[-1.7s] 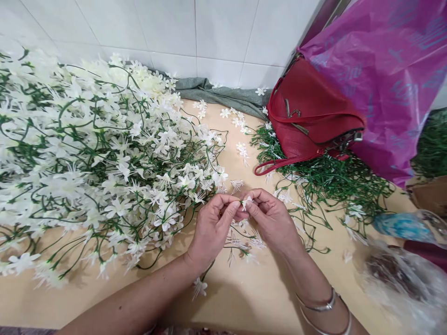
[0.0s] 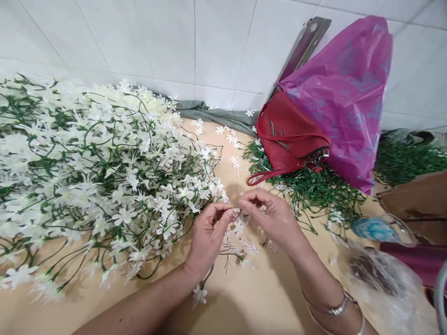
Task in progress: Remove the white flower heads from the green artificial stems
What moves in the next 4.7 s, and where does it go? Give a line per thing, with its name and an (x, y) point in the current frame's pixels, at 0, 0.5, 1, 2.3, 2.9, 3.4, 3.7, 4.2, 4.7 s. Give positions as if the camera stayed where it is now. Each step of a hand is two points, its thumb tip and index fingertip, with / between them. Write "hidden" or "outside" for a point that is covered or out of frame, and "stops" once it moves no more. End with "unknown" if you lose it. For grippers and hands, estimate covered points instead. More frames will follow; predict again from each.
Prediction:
green artificial stem: (233, 213) (225, 215) (232, 216) (230, 215) (233, 216) (241, 207) (238, 207) (244, 219) (241, 213)
white flower head: (236, 163) (236, 171) (236, 206) (236, 206) (242, 208) (262, 203) (263, 213) (259, 226) (254, 213)
left hand: (231, 210)/(233, 211) (232, 208)/(231, 209) (236, 210)/(234, 206) (233, 207)/(231, 208) (237, 213)/(239, 213) (231, 202)/(233, 196) (236, 206)/(239, 201) (244, 224)/(253, 205) (240, 212)/(240, 218)
right hand: (240, 199)/(239, 204) (242, 175)/(236, 177) (243, 213)/(236, 214) (244, 213)/(243, 215) (241, 210)/(244, 199) (260, 201)/(259, 204) (260, 210)/(259, 211) (259, 223)/(259, 224) (252, 212)/(252, 213)

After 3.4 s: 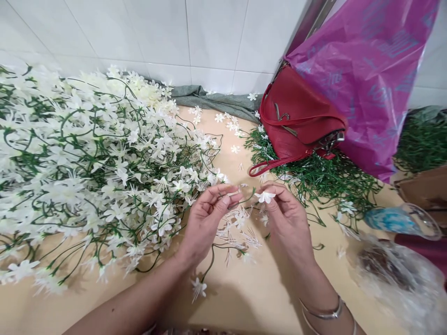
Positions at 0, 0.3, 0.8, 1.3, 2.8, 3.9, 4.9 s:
green artificial stem: (241, 201) (238, 200) (244, 214) (242, 206) (241, 210) (240, 208) hidden
white flower head: (265, 196) (265, 208) (261, 223) (256, 207) (247, 208) (244, 206) hidden
left hand: (230, 196)/(233, 189) (236, 199)/(239, 194) (245, 219)/(254, 198) (240, 206)/(241, 212) (241, 210)/(244, 215) (239, 208)/(240, 216) (191, 211)/(190, 176)
right hand: (263, 194)/(262, 196) (263, 204)/(262, 205) (261, 218)/(261, 219) (253, 205)/(254, 206) (244, 208)/(247, 209) (246, 204)/(247, 205) (254, 191)/(251, 197)

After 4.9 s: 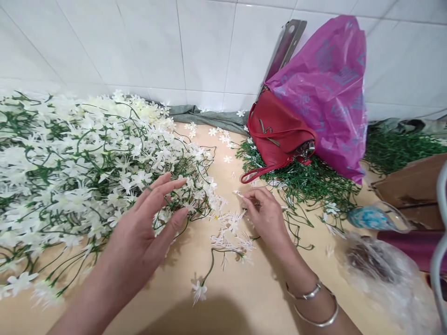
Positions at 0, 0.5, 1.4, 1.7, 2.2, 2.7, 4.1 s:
left hand: (187, 212)/(187, 182) (223, 229)/(228, 227) (235, 230)/(235, 228) (238, 223)/(239, 221) (240, 233)/(245, 232) (239, 230)/(240, 221) (244, 238)/(249, 237)
right hand: (245, 196)/(243, 202) (275, 218)/(268, 221) (264, 257)/(259, 260) (264, 255)/(260, 254) (265, 256)/(266, 253) (247, 241)/(245, 244) (249, 237)/(250, 240)

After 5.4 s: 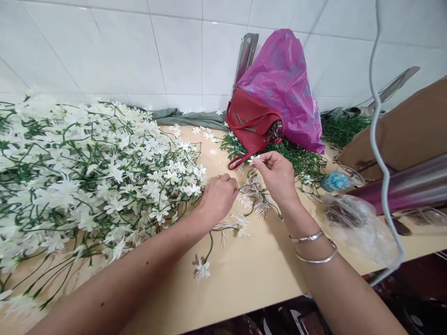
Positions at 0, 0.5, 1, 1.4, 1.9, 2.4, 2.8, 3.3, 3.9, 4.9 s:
white flower head: (254, 160) (256, 164) (252, 167) (235, 186) (230, 193) (227, 196) stops
green artificial stem: (241, 189) (242, 180) (248, 193) (219, 201) (221, 197) stops
left hand: (235, 189)/(236, 192) (223, 174)/(228, 174) (242, 189)/(240, 183) (224, 199)/(223, 194) (222, 198)/(222, 199) (224, 200)/(222, 204) stops
right hand: (253, 160)/(257, 162) (256, 163)/(259, 165) (248, 167)/(252, 169) (232, 184)/(235, 187) (228, 192)/(234, 196) (224, 195)/(229, 198) (223, 196)/(228, 200) (223, 195)/(228, 199) stops

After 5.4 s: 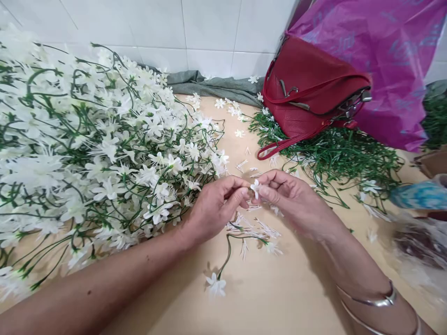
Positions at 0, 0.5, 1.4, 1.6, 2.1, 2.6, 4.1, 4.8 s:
white flower head: (256, 188) (249, 168) hidden hidden hidden hidden hidden hidden
green artificial stem: (247, 193) (238, 191) (235, 185) (235, 183) (241, 186) (237, 186) (236, 190) (237, 183)
white flower head: hidden hidden (283, 198) (283, 198) (280, 196) (246, 185) (240, 181) (276, 161)
left hand: (249, 191)/(252, 194) (241, 181)/(243, 186) (233, 180)/(244, 172) (234, 179)/(242, 171) (242, 186)/(250, 180) (246, 186)/(247, 183) (247, 178)/(242, 182) (242, 174)/(244, 167)
right hand: (258, 189)/(258, 187) (257, 226)/(267, 231) (301, 163)/(296, 159) (316, 163)/(307, 160) (288, 195)/(284, 201) (248, 186)/(250, 183) (247, 186)/(246, 201) (272, 166)/(279, 171)

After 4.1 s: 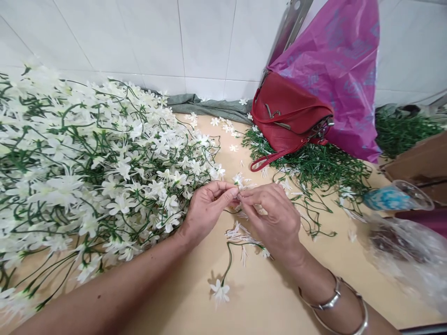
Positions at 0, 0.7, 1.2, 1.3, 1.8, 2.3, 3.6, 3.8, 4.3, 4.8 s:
green artificial stem: (234, 200) (235, 194) (227, 204) (231, 198) (234, 197) hidden (245, 194) (246, 194) (243, 195) (244, 197)
white flower head: (239, 193) (266, 176) (255, 204) (257, 201) (255, 217) (273, 226) (260, 197) (257, 198) (249, 194) (248, 191)
left hand: (243, 189)/(238, 192) (239, 186)/(240, 180) (236, 184)/(237, 178) (238, 186)/(239, 179) (237, 189)/(239, 178) (248, 205)/(263, 193) (245, 193)/(243, 197) (246, 196)/(244, 199) (244, 194)/(243, 200) (245, 197)/(244, 203)
right hand: (244, 196)/(243, 210) (264, 178)/(269, 182) (251, 203)/(250, 203) (256, 199)/(256, 197) (252, 213)/(251, 212) (269, 220)/(270, 220) (257, 195)/(258, 193) (254, 195)/(256, 196) (246, 194)/(249, 194) (247, 195)/(251, 197)

